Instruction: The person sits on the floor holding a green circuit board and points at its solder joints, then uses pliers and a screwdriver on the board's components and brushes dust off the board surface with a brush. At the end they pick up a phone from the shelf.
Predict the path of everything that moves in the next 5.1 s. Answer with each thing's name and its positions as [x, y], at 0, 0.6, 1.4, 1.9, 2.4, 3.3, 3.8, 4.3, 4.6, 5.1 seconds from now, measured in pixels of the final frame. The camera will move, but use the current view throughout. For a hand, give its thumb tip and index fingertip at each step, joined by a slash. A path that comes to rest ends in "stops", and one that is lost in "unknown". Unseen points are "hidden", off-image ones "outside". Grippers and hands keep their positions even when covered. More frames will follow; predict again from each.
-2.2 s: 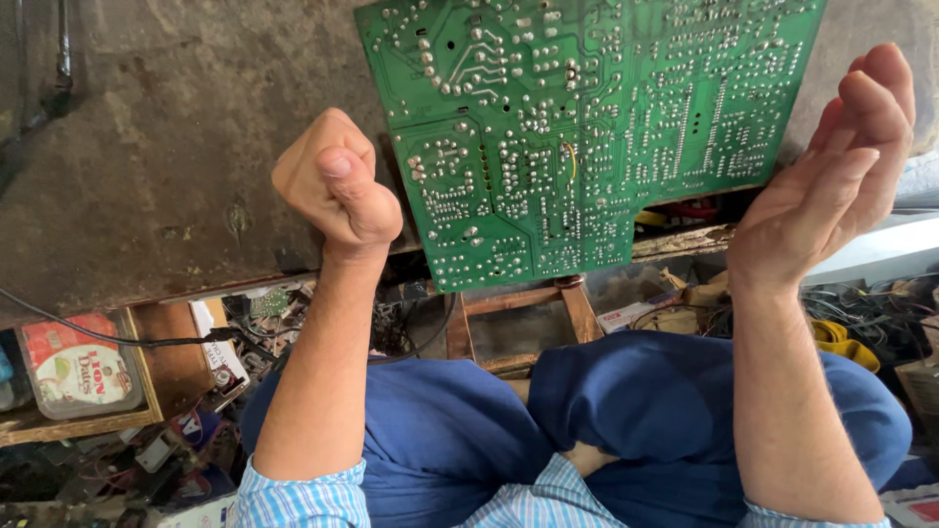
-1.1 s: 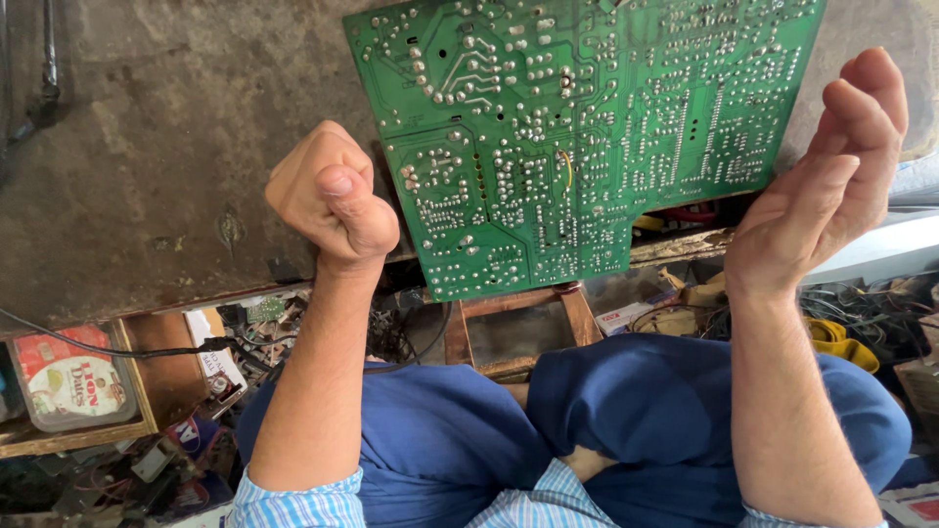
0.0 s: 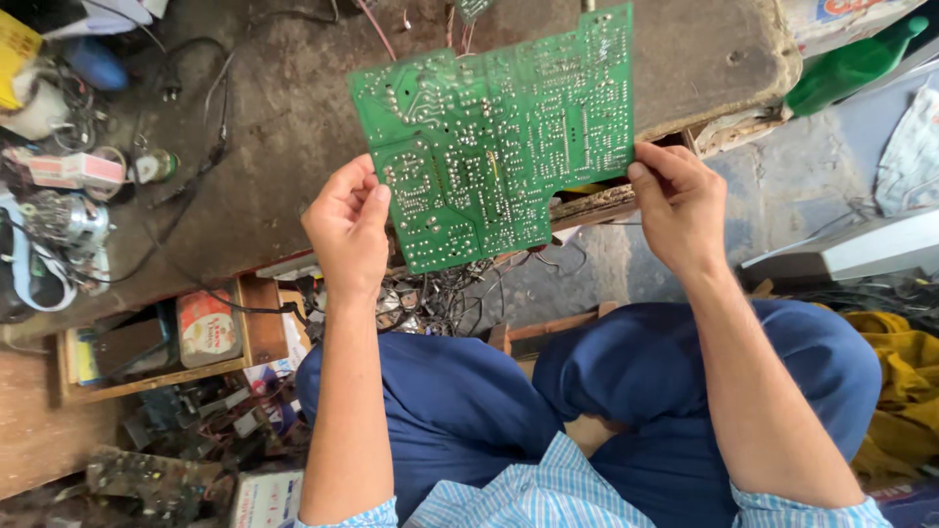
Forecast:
large green circuit board: [499, 147] [494, 119] [483, 152] [474, 180] stops
wooden tool drawer: [587, 205] [562, 207] [528, 254] stops
red and yellow pliers: hidden hidden [521, 261] [521, 261] [521, 261] [513, 268] [522, 271] [511, 282] [481, 288] [485, 362]
thin metal screwdriver with yellow grip: hidden hidden hidden hidden [585, 199] hidden hidden hidden [594, 248] [622, 298]
yellow plastic brush: [581, 188] [581, 188] [581, 188] [581, 188] [581, 188] [573, 222] [569, 244] stops
red-handled screwdriver: hidden hidden [606, 231] [604, 243] [591, 204] stops
left hand: [385, 189]/[377, 157] [375, 126]/[380, 114] unknown
right hand: [635, 168]/[632, 147] [565, 238]/[563, 206] [602, 291]/[593, 275] [618, 236]/[619, 220] [603, 215]/[593, 214] [618, 207]/[628, 203] [566, 272]/[572, 252] [541, 272]/[545, 263] [565, 274]/[568, 262] [583, 331]/[578, 294]

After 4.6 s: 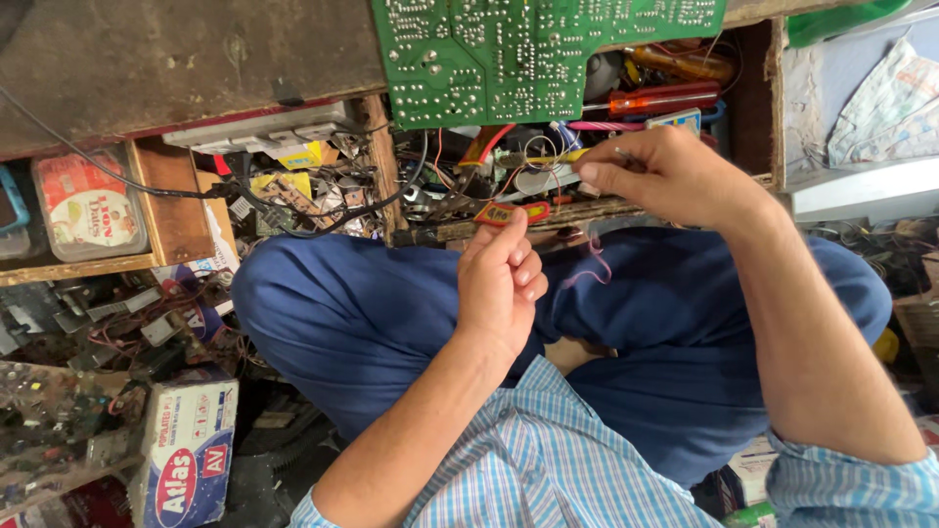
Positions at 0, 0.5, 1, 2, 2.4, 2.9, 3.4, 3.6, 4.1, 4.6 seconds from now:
large green circuit board: [533, 35] [533, 35] [533, 35] [533, 35] [533, 35] [533, 35] outside outside outside outside
red and yellow pliers: [491, 191] [483, 279] [573, 228] [562, 266] [577, 273] [651, 120] stops
thin metal screwdriver with yellow grip: [624, 158] [659, 221] [658, 288] [623, 217] [638, 275] [793, 100] [788, 28] outside [736, 19] outside
left hand: [518, 214]/[510, 234] [525, 319]/[527, 318] [549, 231]/[585, 202] [499, 224]/[594, 207] [525, 218]/[620, 241] [412, 83]/[416, 68] outside outside outside outside
right hand: [587, 186]/[585, 172] [606, 254]/[604, 211] [649, 224]/[641, 222] [567, 236]/[557, 241] [592, 232]/[574, 220] [777, 42]/[763, 36] outside/[808, 20] outside [795, 9]/[756, 15] outside

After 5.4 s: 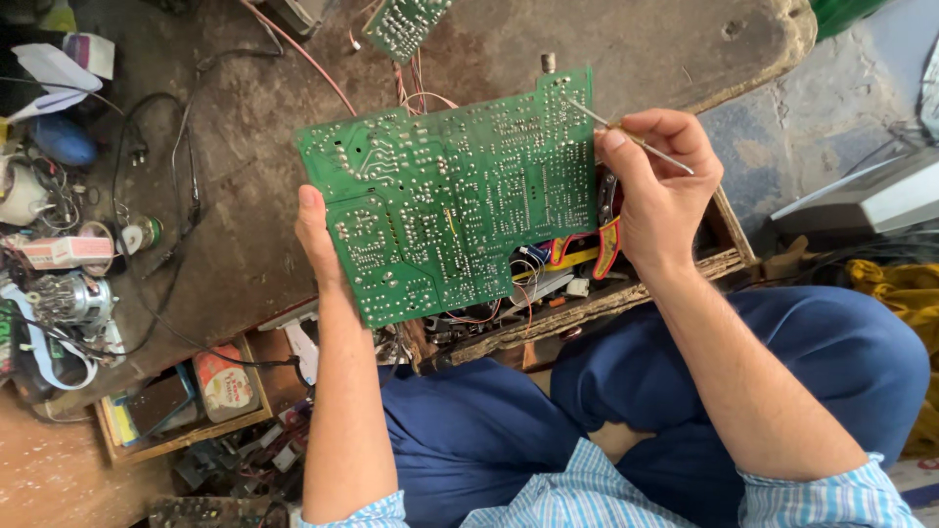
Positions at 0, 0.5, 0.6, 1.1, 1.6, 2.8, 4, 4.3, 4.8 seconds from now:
thin metal screwdriver with yellow grip: [631, 138] [616, 151] [610, 158] [593, 170] [630, 141] [641, 120] [634, 118] [634, 119] [645, 126]
left hand: [302, 191]/[346, 176] [296, 182]/[344, 159] [297, 184]/[346, 160] [297, 181]/[344, 159] [296, 181]/[342, 159] [298, 184]/[347, 166] [540, 124]/[522, 79] [541, 121]/[526, 67] [549, 123]/[531, 72]
right hand: [614, 139]/[628, 125] [600, 141]/[614, 139] [596, 149]/[608, 148] [587, 163]/[594, 161] [608, 137]/[619, 121] [626, 118]/[631, 101] [616, 119]/[622, 102] [620, 118]/[623, 102] [626, 119]/[630, 110]

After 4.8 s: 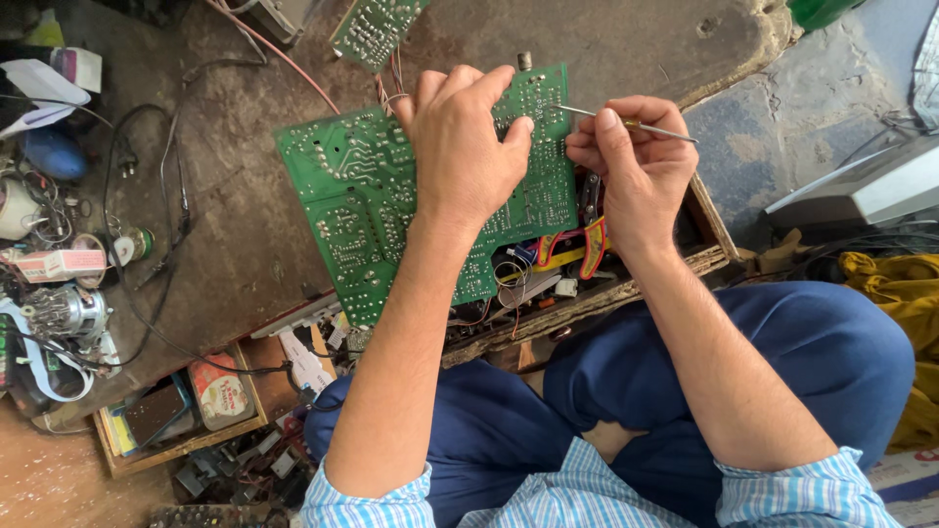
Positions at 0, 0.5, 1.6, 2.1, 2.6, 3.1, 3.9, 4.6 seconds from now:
thin metal screwdriver with yellow grip: [625, 123] [621, 128] [606, 140] [600, 144] [601, 125] stops
right hand: [606, 117]/[610, 108] [595, 122]/[612, 113] [579, 129]/[599, 127] [571, 133]/[592, 134] [573, 118]/[590, 118] [586, 120]/[609, 115] stops

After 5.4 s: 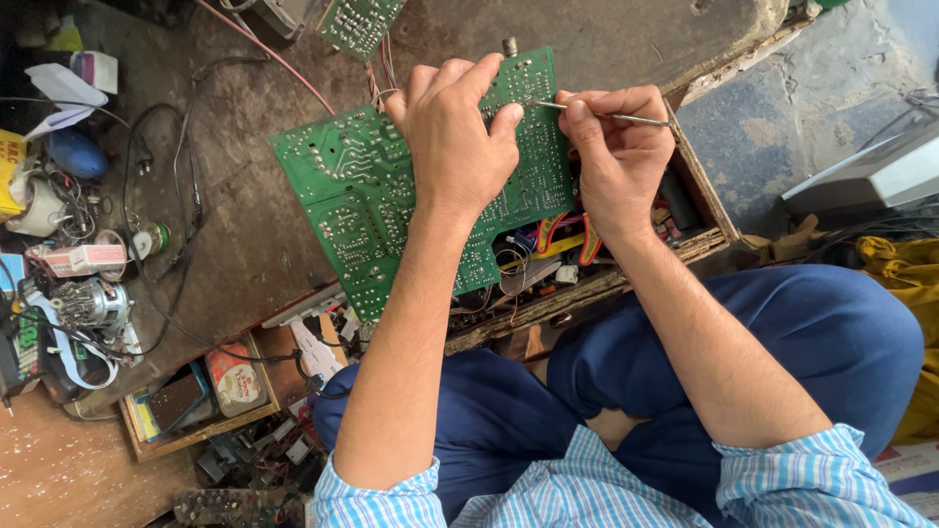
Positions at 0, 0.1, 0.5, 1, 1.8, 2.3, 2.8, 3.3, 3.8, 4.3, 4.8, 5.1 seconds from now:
thin metal screwdriver with yellow grip: [602, 113] [608, 112] [605, 121] [598, 115] [594, 112] [599, 113] [605, 109] [635, 84] [622, 163] [598, 165] [588, 174] [587, 175]
right hand: [578, 105]/[599, 103] [582, 103]/[604, 101] [578, 111]/[603, 109] [572, 106]/[596, 106] [577, 103]/[596, 102] [576, 103]/[601, 103] [584, 98]/[606, 98] [620, 78]/[638, 76] [607, 156]/[613, 143] [579, 152]/[585, 142] [570, 161]/[581, 155] [568, 157]/[579, 154]

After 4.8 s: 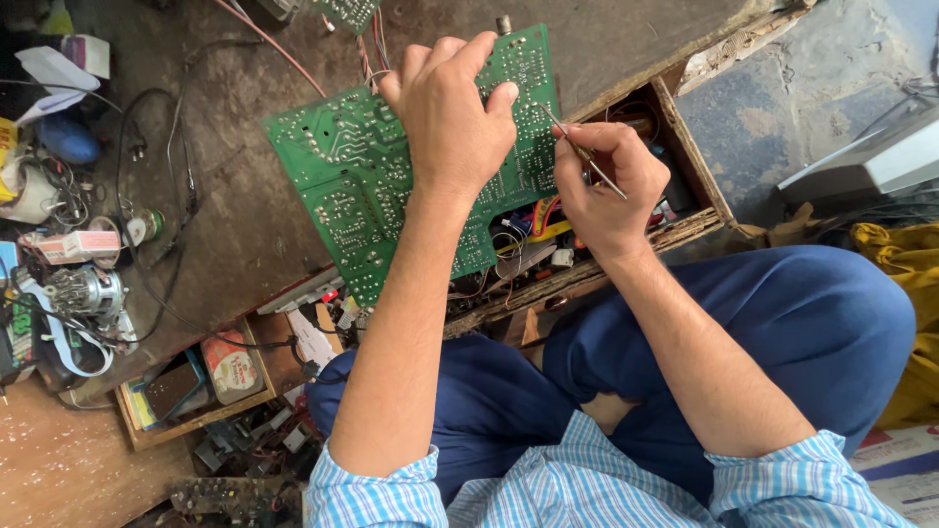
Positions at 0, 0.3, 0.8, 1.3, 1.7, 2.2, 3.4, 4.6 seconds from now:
thin metal screwdriver with yellow grip: [584, 153] [583, 154] [576, 151] [571, 142] [567, 133] [577, 151] stops
right hand: [566, 139]/[577, 132] [563, 136]/[575, 131] [558, 130]/[568, 134] [553, 122]/[563, 124] [550, 122]/[562, 122] [563, 132]/[571, 132] [576, 133]/[578, 131] [567, 131]/[574, 130]

